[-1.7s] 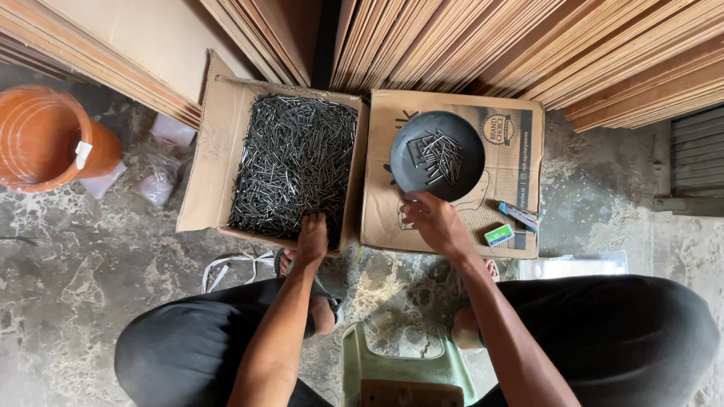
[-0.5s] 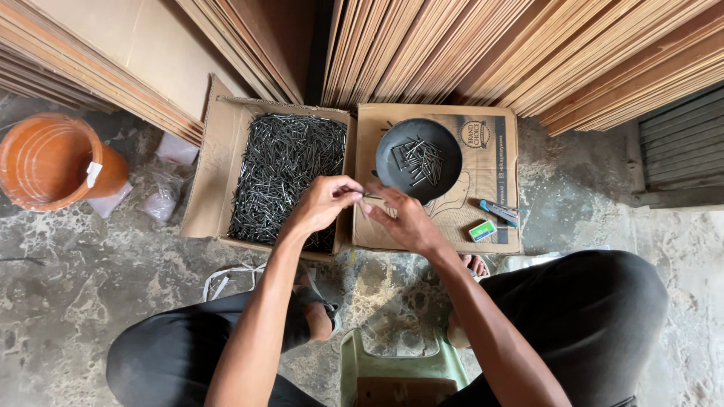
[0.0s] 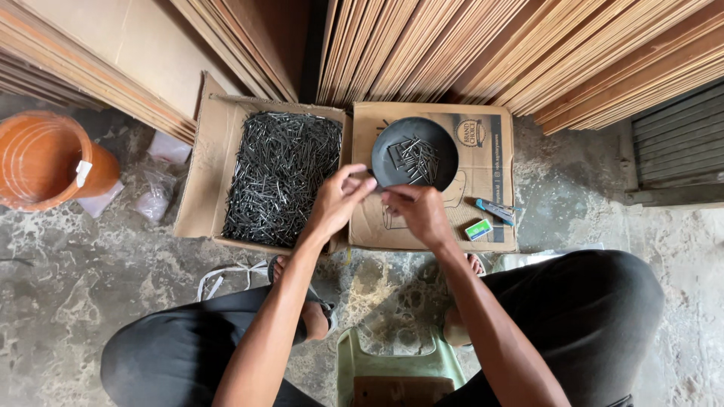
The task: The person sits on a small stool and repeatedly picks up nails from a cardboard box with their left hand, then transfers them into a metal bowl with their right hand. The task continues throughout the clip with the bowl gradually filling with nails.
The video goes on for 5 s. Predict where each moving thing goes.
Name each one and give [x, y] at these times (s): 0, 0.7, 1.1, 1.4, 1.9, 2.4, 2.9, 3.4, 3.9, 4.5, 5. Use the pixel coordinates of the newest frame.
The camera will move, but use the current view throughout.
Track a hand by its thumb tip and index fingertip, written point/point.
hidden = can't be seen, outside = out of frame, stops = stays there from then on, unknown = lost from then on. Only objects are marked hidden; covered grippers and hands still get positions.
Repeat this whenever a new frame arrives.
small bunch of steel nails: hidden hidden hidden hidden [354, 205] [372, 201] [420, 179] hidden hidden hidden hidden
small bunch of steel nails: hidden hidden hidden hidden hidden hidden hidden hidden hidden [310, 211] [360, 207]
left hand: [375, 182]/[365, 169] [313, 242]/[308, 233] [314, 241]/[309, 233] [307, 232]/[305, 232] [350, 210]/[349, 203] [369, 203]/[369, 199] [319, 211]/[316, 203] [320, 234]/[318, 212] [316, 225]/[312, 223] [308, 216]/[307, 210] [351, 206]/[351, 187]
right hand: [385, 200]/[381, 190] [388, 203]/[380, 190] [386, 201]/[380, 192] [387, 200]/[379, 191] [355, 223]/[356, 184] [374, 201]/[372, 193] [404, 191]/[435, 170] [393, 206]/[389, 191] [395, 204]/[390, 192] [381, 210]/[374, 197] [378, 208]/[371, 204]

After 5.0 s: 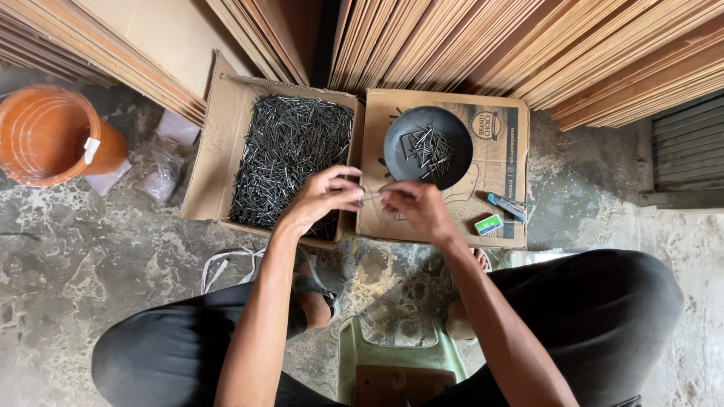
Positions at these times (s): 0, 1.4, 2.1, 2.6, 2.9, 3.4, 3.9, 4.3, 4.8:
left hand: [362, 195]/[363, 175] [384, 182]/[380, 184] [323, 208]/[322, 206] [321, 225]/[321, 213] [318, 214]/[314, 202] [312, 206]/[309, 200] [321, 205]/[316, 201] [313, 202]/[313, 203] [335, 186]/[334, 182]
right hand: [390, 198]/[382, 193] [381, 201]/[381, 203] [414, 179]/[411, 169] [409, 186]/[406, 177] [414, 188]/[410, 179] [412, 188]/[408, 180] [412, 186]/[408, 179] [410, 186]/[404, 178] [378, 197]/[378, 180]

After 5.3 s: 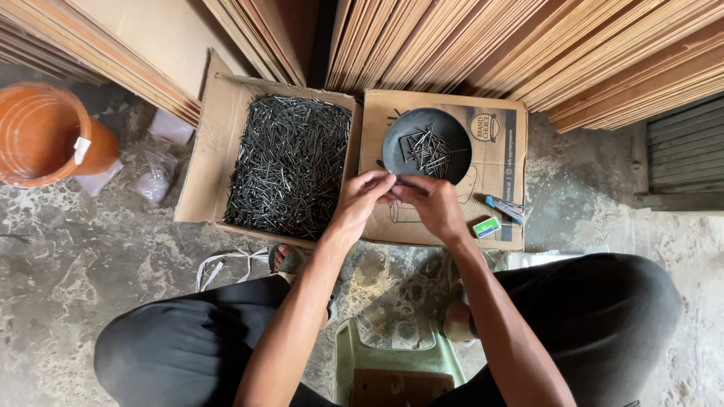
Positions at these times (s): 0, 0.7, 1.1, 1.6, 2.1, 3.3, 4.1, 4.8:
small bunch of steel nails: hidden hidden hidden [316, 210] [325, 190] hidden hidden hidden
small bunch of steel nails: hidden hidden hidden hidden hidden hidden [320, 214] [383, 188]
left hand: [396, 178]/[397, 175] [326, 220]/[312, 210] [323, 226]/[318, 214] [315, 211]/[315, 210] [320, 196]/[319, 191] [321, 218]/[315, 206] [325, 217]/[323, 214] [381, 197]/[381, 185]
right hand: [388, 189]/[389, 176] [395, 203]/[387, 188] [395, 204]/[385, 193] [394, 204]/[387, 195] [381, 208]/[377, 189] [419, 185]/[425, 157] [397, 197]/[389, 189] [379, 191]/[376, 188]

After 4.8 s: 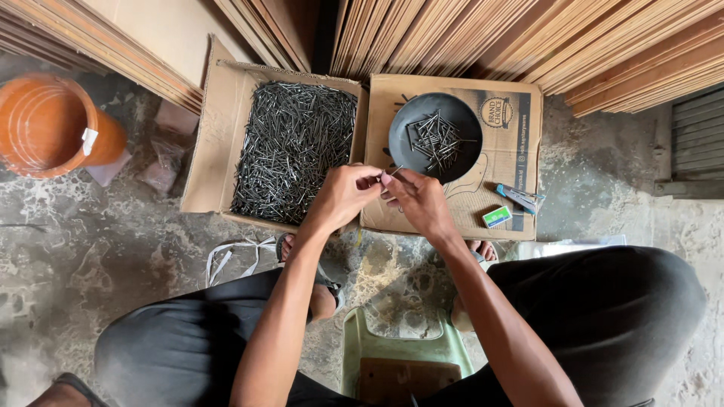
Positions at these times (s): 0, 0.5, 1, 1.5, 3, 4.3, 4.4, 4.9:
left hand: [384, 186]/[384, 174] [395, 198]/[396, 170] [363, 143]/[388, 145] [336, 172]/[335, 168] [331, 215]/[332, 208] [379, 155]/[383, 158] [377, 158]/[377, 155] [310, 179]/[313, 181]
right hand: [383, 180]/[380, 176] [394, 177]/[398, 163] [439, 148]/[457, 143] [447, 138]/[409, 150] [390, 181]/[386, 176] [394, 178]/[395, 170] [400, 173]/[402, 167] [423, 169]/[443, 145]

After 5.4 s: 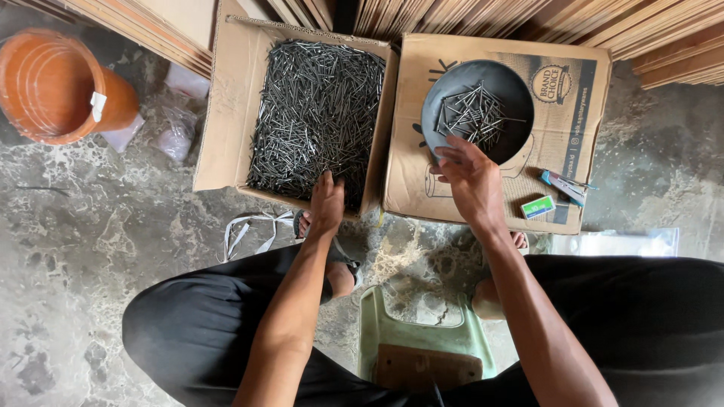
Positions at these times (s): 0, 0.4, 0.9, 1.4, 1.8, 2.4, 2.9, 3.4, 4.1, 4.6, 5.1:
small bunch of steel nails: hidden hidden hidden hidden [329, 170] [415, 168] [418, 171] hidden hidden hidden hidden
left hand: [337, 196]/[337, 181] [338, 191]/[337, 185] [332, 188]/[331, 180] [333, 187]/[330, 182] [331, 172]/[329, 167] [401, 183]/[405, 170] [417, 188]/[420, 156] [348, 180]/[348, 166] [357, 201]/[357, 184] [349, 180]/[351, 182] [389, 158]/[393, 149]
right hand: [442, 165]/[444, 140] [444, 165]/[444, 143] [449, 166]/[446, 146] [457, 165]/[454, 147] [447, 167]/[442, 149] [428, 171]/[424, 146] [429, 168]/[430, 160] [462, 152]/[494, 125] [437, 163]/[440, 142] [432, 167]/[434, 149] [420, 163]/[418, 141]

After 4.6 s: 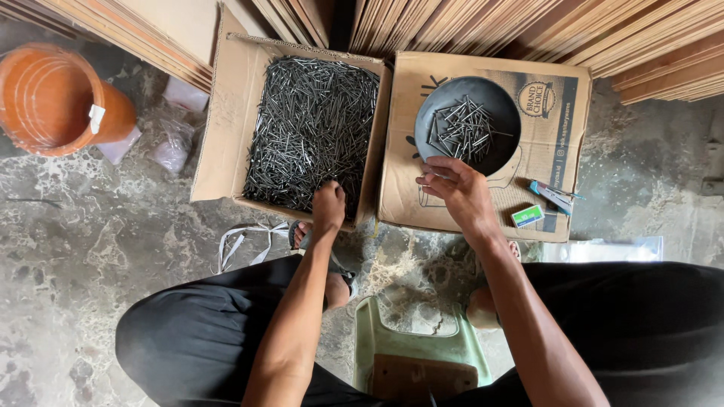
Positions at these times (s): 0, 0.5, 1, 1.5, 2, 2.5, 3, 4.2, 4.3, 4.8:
small bunch of steel nails: hidden [396, 172] [423, 169] [443, 161] hidden hidden hidden hidden hidden hidden
left hand: [346, 191]/[347, 193] [385, 168]/[389, 160] [414, 165]/[414, 159] [384, 141]/[387, 137] [341, 203]/[335, 187] [341, 202]/[341, 187] [343, 199]/[345, 187] [405, 179]/[407, 166] [417, 171]/[416, 157] [396, 147]/[396, 122]
right hand: [426, 177]/[428, 160] [415, 173]/[413, 153] [409, 182]/[421, 159] [439, 163]/[445, 155] [446, 166]/[470, 129] [402, 199]/[396, 179] [402, 198]/[395, 181] [416, 177]/[416, 167] [426, 167]/[427, 162] [470, 163]/[488, 130]

